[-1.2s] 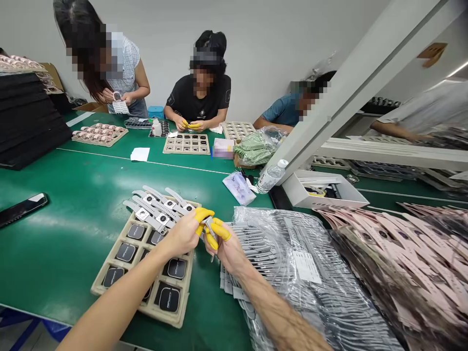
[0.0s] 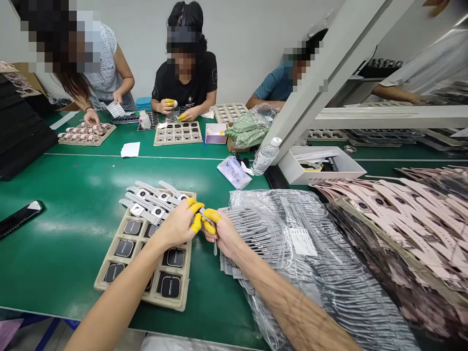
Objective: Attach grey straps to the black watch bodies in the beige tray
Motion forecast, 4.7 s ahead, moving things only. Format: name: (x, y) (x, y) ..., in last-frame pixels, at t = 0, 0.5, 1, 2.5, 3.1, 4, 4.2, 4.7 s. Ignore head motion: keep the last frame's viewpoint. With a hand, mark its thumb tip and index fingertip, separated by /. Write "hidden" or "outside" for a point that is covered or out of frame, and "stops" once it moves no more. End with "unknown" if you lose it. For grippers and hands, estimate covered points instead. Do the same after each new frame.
black square watch body: (199, 213) (198, 212) (170, 194) (198, 219) (182, 205) (175, 233) stops
grey watch strap pair: (211, 225) (206, 220) (190, 211) (198, 234) (193, 214) (194, 244) stops
black square watch body: (153, 231) (153, 231) (153, 231) (153, 231) (153, 231) (154, 232) (154, 232) (161, 211)
grey watch strap pair: hidden hidden hidden hidden hidden hidden (228, 212) (219, 198)
left hand: (197, 216)/(206, 206) (197, 215)/(206, 205) (173, 190)/(170, 188) (198, 222)/(206, 215) (169, 213)/(174, 211) (148, 235)/(154, 237) (152, 235)/(152, 239) (163, 217)/(159, 216)
right hand: (202, 211)/(207, 221) (204, 211)/(204, 219) (192, 214)/(193, 228) (199, 220)/(204, 224) (203, 221)/(206, 229) (228, 208)/(227, 207) (230, 209)/(229, 211) (226, 196)/(217, 199)

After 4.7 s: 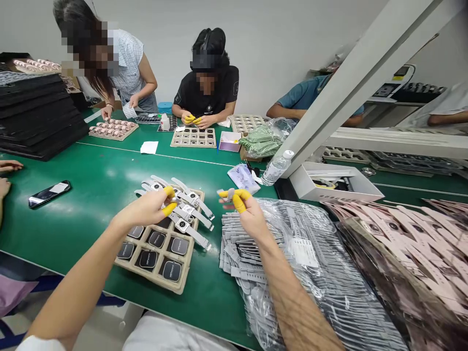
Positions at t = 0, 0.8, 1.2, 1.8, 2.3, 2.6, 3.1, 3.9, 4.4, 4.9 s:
black square watch body: (173, 201) (203, 204) (205, 202) (206, 205) (201, 196) (176, 176) (208, 204) (209, 209) (211, 192) (166, 213)
grey watch strap pair: (227, 196) (218, 206) (222, 210) (229, 216) (225, 210) (208, 187) (225, 213) (218, 218) (231, 197) (190, 223)
left hand: (175, 205)/(171, 205) (197, 207)/(217, 197) (197, 206)/(215, 198) (206, 209)/(215, 203) (209, 199)/(207, 194) (180, 172)/(170, 174) (203, 208)/(219, 198) (208, 210)/(218, 202) (203, 195)/(215, 181) (154, 205)/(156, 211)
right hand: (234, 195)/(225, 197) (209, 206)/(205, 211) (213, 200)/(209, 209) (213, 202)/(213, 213) (215, 197)/(209, 210) (204, 206)/(205, 217) (210, 205)/(210, 211) (212, 207)/(215, 212) (215, 203)/(217, 208) (229, 208)/(231, 206)

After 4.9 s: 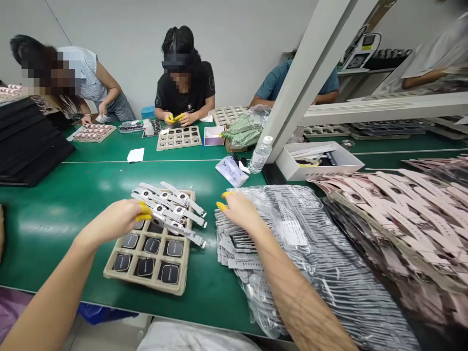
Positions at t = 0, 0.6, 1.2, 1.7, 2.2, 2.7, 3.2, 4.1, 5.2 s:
black square watch body: (138, 223) (137, 223) (136, 223) (155, 194) (194, 205) (196, 204) (195, 207) (192, 204) (196, 206)
grey watch strap pair: hidden hidden (217, 204) (203, 206) (205, 217) (205, 216) (204, 216) (200, 218) (200, 217)
left hand: (143, 214)/(147, 219) (149, 217)/(145, 220) (134, 227)/(140, 222) (159, 198)/(160, 195) (193, 210)/(203, 199) (192, 208)/(201, 196) (193, 209)/(203, 200) stops
right hand: (219, 203)/(222, 201) (219, 210)/(222, 211) (221, 201)/(219, 202) (198, 203)/(200, 209) (194, 208)/(196, 213) (198, 205)/(201, 211) (197, 205)/(200, 213) (192, 207)/(196, 212) (197, 210)/(201, 213)

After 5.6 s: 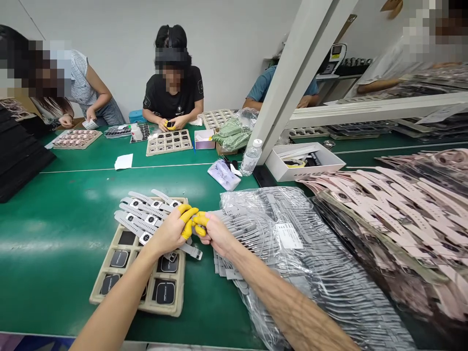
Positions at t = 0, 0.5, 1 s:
black square watch body: (192, 220) (176, 205) hidden
grey watch strap pair: (195, 232) (190, 213) hidden
left hand: (190, 222)/(200, 210) (166, 209)/(177, 193) unknown
right hand: (193, 220)/(197, 222) (191, 217)/(193, 218) (209, 215)/(209, 211)

